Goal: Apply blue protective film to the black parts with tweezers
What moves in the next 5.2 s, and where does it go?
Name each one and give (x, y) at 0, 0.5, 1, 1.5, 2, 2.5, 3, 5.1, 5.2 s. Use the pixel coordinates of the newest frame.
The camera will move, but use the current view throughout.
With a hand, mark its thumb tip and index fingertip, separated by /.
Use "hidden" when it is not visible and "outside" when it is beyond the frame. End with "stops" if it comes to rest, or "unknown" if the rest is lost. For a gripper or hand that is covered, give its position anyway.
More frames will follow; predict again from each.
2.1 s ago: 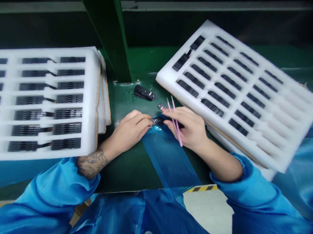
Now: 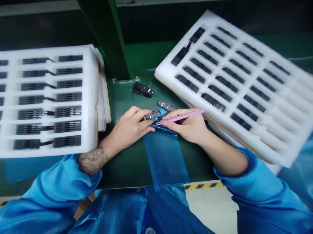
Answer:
pink tweezers: (179, 117) (181, 116) (185, 114) (183, 113) (184, 113) (189, 110) (188, 110) (171, 111) (173, 110)
left hand: (154, 131)/(153, 121) (154, 136)/(154, 123) (155, 128)/(156, 123) (156, 126)/(155, 123) (155, 125)/(155, 123) (152, 127)/(153, 125) (150, 122)/(153, 120) (144, 119)/(147, 116) (145, 118)/(149, 116)
right hand: (161, 124)/(162, 120) (163, 124)/(163, 120) (167, 122)/(167, 120) (166, 122)/(166, 119) (166, 122)/(166, 119) (170, 112)/(171, 113) (169, 110)/(171, 112) (172, 110)/(169, 106) (171, 110)/(169, 105)

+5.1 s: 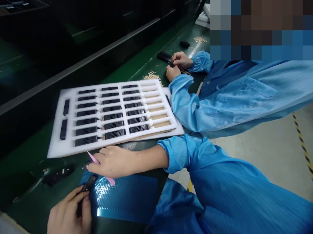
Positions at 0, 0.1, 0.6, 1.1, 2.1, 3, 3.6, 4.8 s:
pink tweezers: (101, 168) (102, 166) (107, 177) (104, 167) (103, 170) (104, 169) (105, 160) (103, 165)
bunch of flat black parts: (87, 187) (89, 184) (82, 191) (87, 188) (90, 187) stops
flat black part with silver patches: hidden hidden (83, 180) (88, 173) stops
left hand: (88, 197)/(88, 193) (87, 197)/(88, 192) (100, 198)/(89, 188) (99, 195)/(94, 187) (97, 195)/(97, 188) (97, 195)/(97, 188) (96, 197)/(97, 192) (100, 200)/(97, 192)
right hand: (99, 169)/(96, 166) (99, 169)/(96, 167) (90, 186)/(81, 186) (94, 196)/(95, 186) (93, 193)/(95, 190) (93, 193)/(95, 190) (90, 180)/(96, 176) (89, 184)/(92, 178)

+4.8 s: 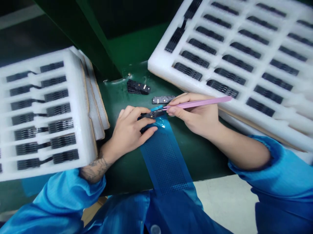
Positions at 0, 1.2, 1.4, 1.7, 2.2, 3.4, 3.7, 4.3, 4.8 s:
pink tweezers: (197, 104) (186, 115) (186, 115) (205, 112) (202, 110) (209, 109) (206, 108) (238, 102) (195, 104)
bunch of flat black parts: (154, 114) (151, 118) (152, 118) (155, 117) (153, 118) (152, 120) (153, 119) (159, 121) (153, 117)
left hand: (155, 130)/(154, 122) (154, 129)/(154, 125) (154, 128)/(154, 125) (156, 132)/(154, 124) (148, 122)/(149, 116) (150, 123)/(149, 117) (149, 124)/(149, 116) (159, 113)/(157, 104) (149, 124)/(151, 119)
right hand: (166, 110)/(169, 107) (159, 126)/(161, 124) (159, 126)/(161, 125) (170, 118)/(171, 113) (171, 116)/(171, 110) (178, 112)/(178, 105) (176, 113)/(176, 106) (202, 97)/(197, 94) (166, 111)/(167, 108)

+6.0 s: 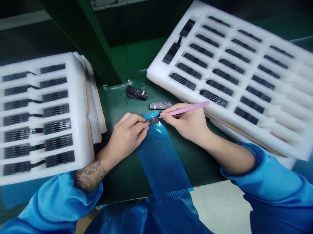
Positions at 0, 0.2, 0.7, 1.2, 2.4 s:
pink tweezers: (185, 109) (184, 110) (186, 116) (167, 117) (173, 124)
bunch of flat black parts: (151, 122) (148, 122) (150, 122) (142, 124) (147, 121)
left hand: (147, 128)/(150, 124) (146, 127)/(155, 119) (146, 128)/(149, 121) (145, 126)/(144, 119) (149, 125)/(139, 112)
right hand: (161, 114)/(163, 115) (162, 114)/(162, 116) (168, 114)/(163, 113) (165, 110)/(162, 109) (169, 119)/(170, 128)

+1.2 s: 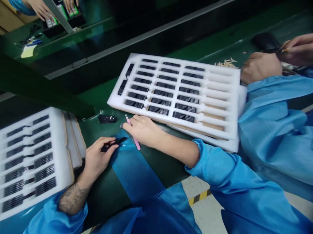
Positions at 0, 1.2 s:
right hand: (129, 128)/(128, 128) (127, 135)/(130, 142)

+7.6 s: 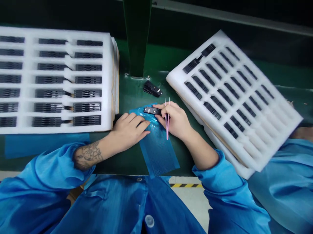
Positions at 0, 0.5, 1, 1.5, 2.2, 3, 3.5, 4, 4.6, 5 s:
pink tweezers: (167, 122) (179, 124) (197, 126) (192, 121) (189, 123) (188, 122) (192, 119) (197, 115) (192, 114) (191, 114)
stack of flat black parts: (152, 111) (152, 114) (155, 116) (154, 115) (154, 117) stops
left hand: (148, 131)/(147, 123) (150, 123)/(152, 119) (160, 129)/(161, 124) (159, 130)/(160, 123) (160, 127)/(159, 123) (160, 126)/(159, 123) (159, 128)/(161, 123) (154, 120)/(154, 118) stops
right hand: (157, 115)/(164, 119) (166, 121)/(173, 121) (174, 125)/(174, 122) (171, 127)/(171, 122) (167, 125)/(170, 123) (166, 125)/(169, 123) (169, 121)/(173, 120) (172, 115)/(177, 117) (169, 113)/(173, 115) (169, 113)/(173, 114)

